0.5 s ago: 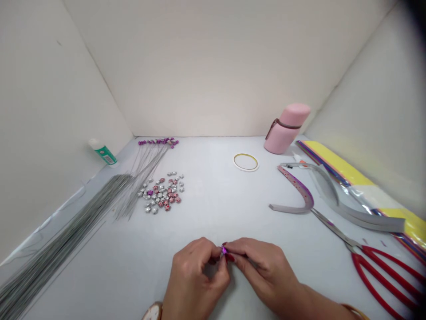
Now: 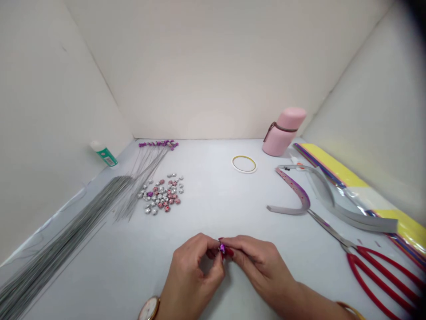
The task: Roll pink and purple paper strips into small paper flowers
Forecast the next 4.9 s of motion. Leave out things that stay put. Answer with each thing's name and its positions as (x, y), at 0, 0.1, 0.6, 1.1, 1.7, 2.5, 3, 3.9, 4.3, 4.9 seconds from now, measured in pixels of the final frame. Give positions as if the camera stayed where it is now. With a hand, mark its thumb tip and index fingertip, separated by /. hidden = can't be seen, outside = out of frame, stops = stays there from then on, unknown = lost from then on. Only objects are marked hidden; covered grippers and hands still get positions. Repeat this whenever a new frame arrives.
left hand: (217, 253)/(224, 254) (218, 252)/(226, 250) (219, 252)/(228, 249) (219, 254)/(228, 253) (219, 252)/(227, 251) (220, 253)/(226, 249) (219, 254)/(227, 250) (221, 252)/(232, 253) (221, 255)/(232, 251) (223, 257)/(228, 255)
right hand: (232, 251)/(218, 244) (233, 248)/(220, 245) (231, 248)/(221, 243) (232, 249)/(221, 248) (234, 250)/(221, 246) (231, 251)/(224, 249) (233, 250)/(223, 250) (227, 244)/(225, 257) (230, 244)/(225, 262) (231, 244)/(228, 270)

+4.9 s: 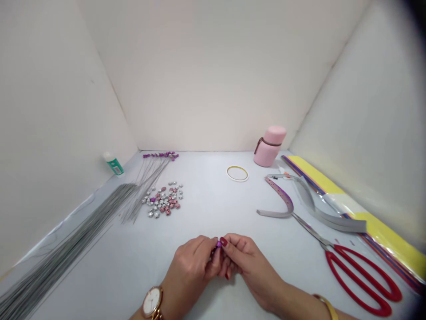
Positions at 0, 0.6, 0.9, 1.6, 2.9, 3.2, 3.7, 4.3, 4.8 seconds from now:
left hand: (217, 250)/(220, 249) (215, 251)/(225, 240) (215, 252)/(225, 240) (214, 251)/(225, 245) (216, 249)/(224, 237) (214, 250)/(223, 236) (214, 248)/(218, 255) (214, 249)/(220, 250) (214, 250)/(221, 245)
right hand: (222, 236)/(220, 259) (223, 243)/(215, 250) (223, 245)/(215, 250) (225, 247)/(215, 249) (223, 244)/(214, 242) (224, 246)/(213, 242) (225, 251)/(213, 247) (225, 246)/(213, 242) (226, 246)/(216, 241)

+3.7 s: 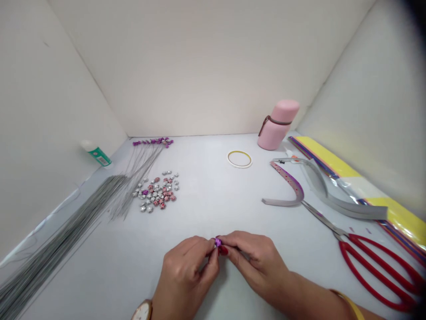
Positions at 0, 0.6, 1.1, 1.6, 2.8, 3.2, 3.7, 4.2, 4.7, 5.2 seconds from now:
left hand: (214, 249)/(219, 256) (214, 250)/(221, 250) (215, 250)/(222, 244) (215, 249)/(221, 252) (213, 248)/(219, 255) (214, 249)/(224, 243) (213, 249)/(221, 248) (214, 249)/(222, 247) (214, 247)/(224, 240) (214, 250)/(223, 248)

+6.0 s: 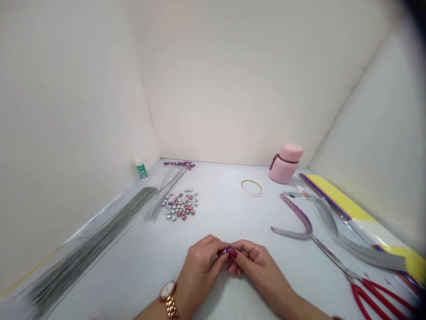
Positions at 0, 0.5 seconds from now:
left hand: (225, 252)/(233, 250) (212, 241)/(220, 238)

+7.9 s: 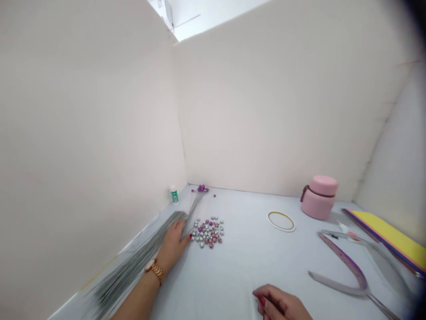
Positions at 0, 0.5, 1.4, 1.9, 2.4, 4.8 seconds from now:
purple paper strip: (354, 267) (354, 267) (354, 267) (354, 267) (359, 267) (308, 261)
left hand: (189, 235)/(188, 221) (187, 240)/(188, 228) (211, 235)/(201, 218) (223, 248)/(226, 243) (247, 279)/(252, 276) (265, 267)/(263, 256)

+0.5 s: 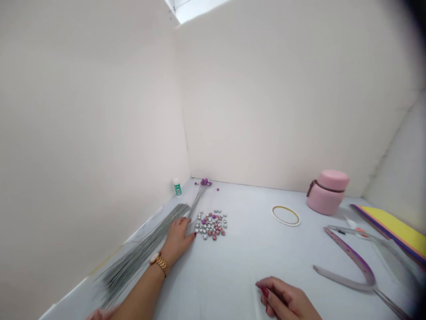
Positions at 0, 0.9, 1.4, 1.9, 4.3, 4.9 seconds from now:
purple paper strip: (363, 264) (363, 264) (363, 264) (368, 264) (314, 256) (282, 277)
left hand: (190, 233)/(192, 221) (214, 228)/(204, 211) (227, 241)/(230, 236) (251, 272)/(255, 269) (270, 261)/(267, 250) (244, 251)/(260, 248)

